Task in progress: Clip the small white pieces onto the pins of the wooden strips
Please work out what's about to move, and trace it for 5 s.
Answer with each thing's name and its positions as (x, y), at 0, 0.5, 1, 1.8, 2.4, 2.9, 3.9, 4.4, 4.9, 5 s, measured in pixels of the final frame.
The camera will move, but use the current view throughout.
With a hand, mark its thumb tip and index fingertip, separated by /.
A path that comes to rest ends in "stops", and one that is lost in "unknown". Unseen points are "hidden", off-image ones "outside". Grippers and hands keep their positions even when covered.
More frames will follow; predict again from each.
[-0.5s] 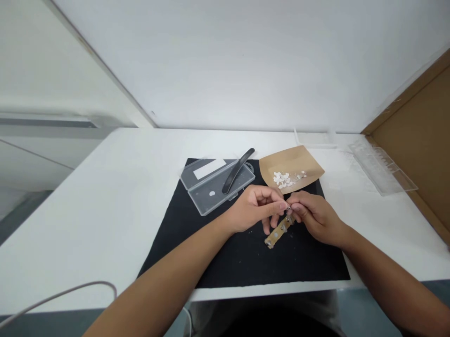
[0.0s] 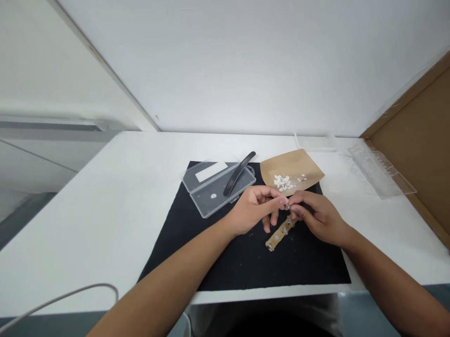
small translucent nail tip: (288, 204) (284, 206) (290, 196) (285, 213) (280, 225) (279, 228) stops
left hand: (290, 201)/(286, 206) (285, 191)/(278, 196) (274, 182)/(273, 185) (281, 264)/(274, 223) (273, 244)/(270, 226) (273, 242)/(268, 226) stops
right hand: (292, 206)/(288, 212) (290, 207)/(284, 207) (294, 197)/(289, 194) (289, 211)/(285, 211) (282, 224)/(285, 224) (281, 225)/(281, 226) (275, 232)/(278, 230) (276, 235)/(279, 228) (277, 230)/(279, 227) (277, 231)/(279, 227)

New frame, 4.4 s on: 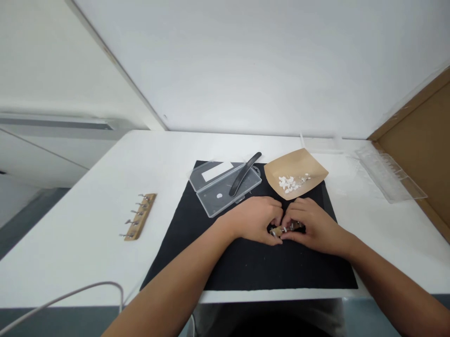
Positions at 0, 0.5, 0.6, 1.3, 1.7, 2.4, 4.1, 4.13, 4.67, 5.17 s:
clear plastic nail tip box: (390, 174) (390, 174) (390, 174) (390, 174) (390, 174) (390, 174) (389, 173) (389, 171) (384, 167) (391, 165)
left hand: (280, 244)/(275, 228) (280, 244)/(273, 230) (280, 244)/(273, 230) (279, 243)/(273, 229) (277, 241)/(273, 228) (275, 239)/(272, 227) (207, 159)/(209, 166) (206, 159)/(208, 166) (209, 158)/(212, 167) (218, 161)/(221, 166)
right hand: (282, 237)/(285, 230) (283, 232)/(285, 229) (283, 232)/(285, 229) (288, 231)/(288, 230) (297, 235)/(291, 226) (352, 177)/(352, 177) (370, 181)/(386, 177) (369, 181)/(386, 177) (382, 183)/(379, 184) (375, 179)/(371, 177)

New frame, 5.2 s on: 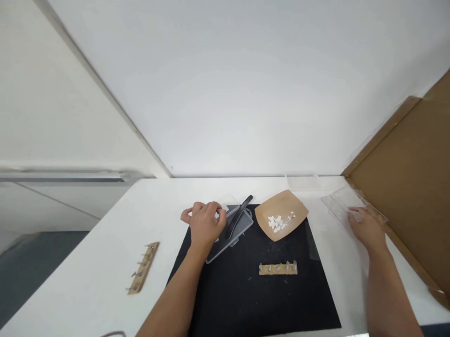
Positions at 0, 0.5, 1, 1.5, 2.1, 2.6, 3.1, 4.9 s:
clear rack of nail tips: hidden hidden hidden hidden hidden (292, 227) (274, 245) hidden
small translucent nail tip: hidden hidden hidden hidden hidden hidden (260, 226) (254, 215)
left hand: (217, 209)/(219, 213) (216, 208)/(218, 210) (217, 209)/(220, 211) (216, 210)/(219, 207) (222, 212)/(225, 211) (250, 223)/(254, 215) (258, 230)/(261, 224) (250, 218)/(253, 214)
right hand: (351, 213)/(349, 210) (353, 210)/(364, 202) (355, 207)/(357, 200) (334, 180)/(339, 178) (339, 173)/(338, 170) (279, 202)/(278, 192) (258, 226)/(260, 217) unknown

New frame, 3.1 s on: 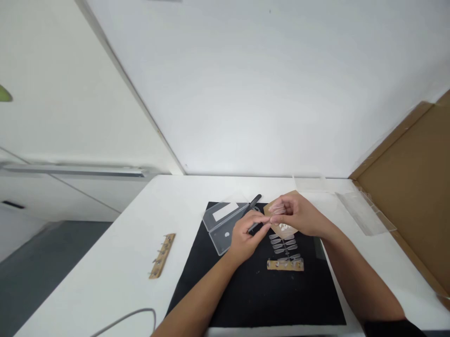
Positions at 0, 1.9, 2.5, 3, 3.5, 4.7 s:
small translucent nail tip: (271, 221) (264, 212) (264, 214) (265, 215) (268, 216) (288, 207)
left hand: (269, 224)/(271, 220) (260, 214)/(263, 211) (262, 215)/(262, 217) (263, 214)/(264, 218) (266, 217)/(268, 223) (249, 214)/(246, 213)

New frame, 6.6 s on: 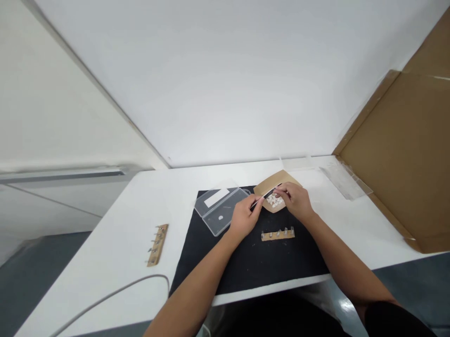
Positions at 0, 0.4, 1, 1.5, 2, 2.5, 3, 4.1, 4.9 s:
small translucent nail tip: (275, 190) (276, 190) (279, 189) (278, 190) (274, 191) (271, 193) (269, 197) (271, 192) (269, 197)

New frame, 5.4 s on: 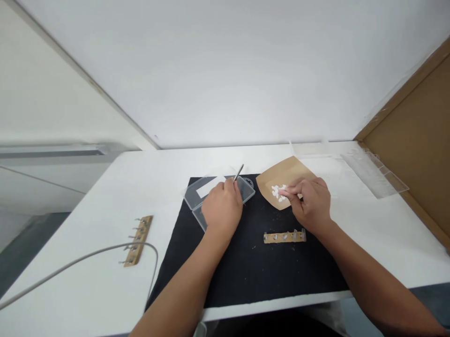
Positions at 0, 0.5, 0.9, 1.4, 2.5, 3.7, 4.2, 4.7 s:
black curved nail file: (234, 181) (229, 189) stops
small translucent nail tip: (280, 192) (268, 197) (275, 197) (277, 199) hidden hidden hidden hidden
left hand: (236, 184)/(234, 183) (263, 193)/(271, 199) (275, 197)/(277, 198) (276, 202)/(277, 199) (268, 210)/(272, 206) (268, 215)/(270, 211) stops
right hand: (282, 187)/(292, 195) (279, 192)/(292, 204) (277, 196)/(288, 209) (274, 201)/(280, 195) (273, 255)/(280, 231) (274, 255)/(281, 232) (274, 252)/(281, 231) (271, 241)/(281, 236)

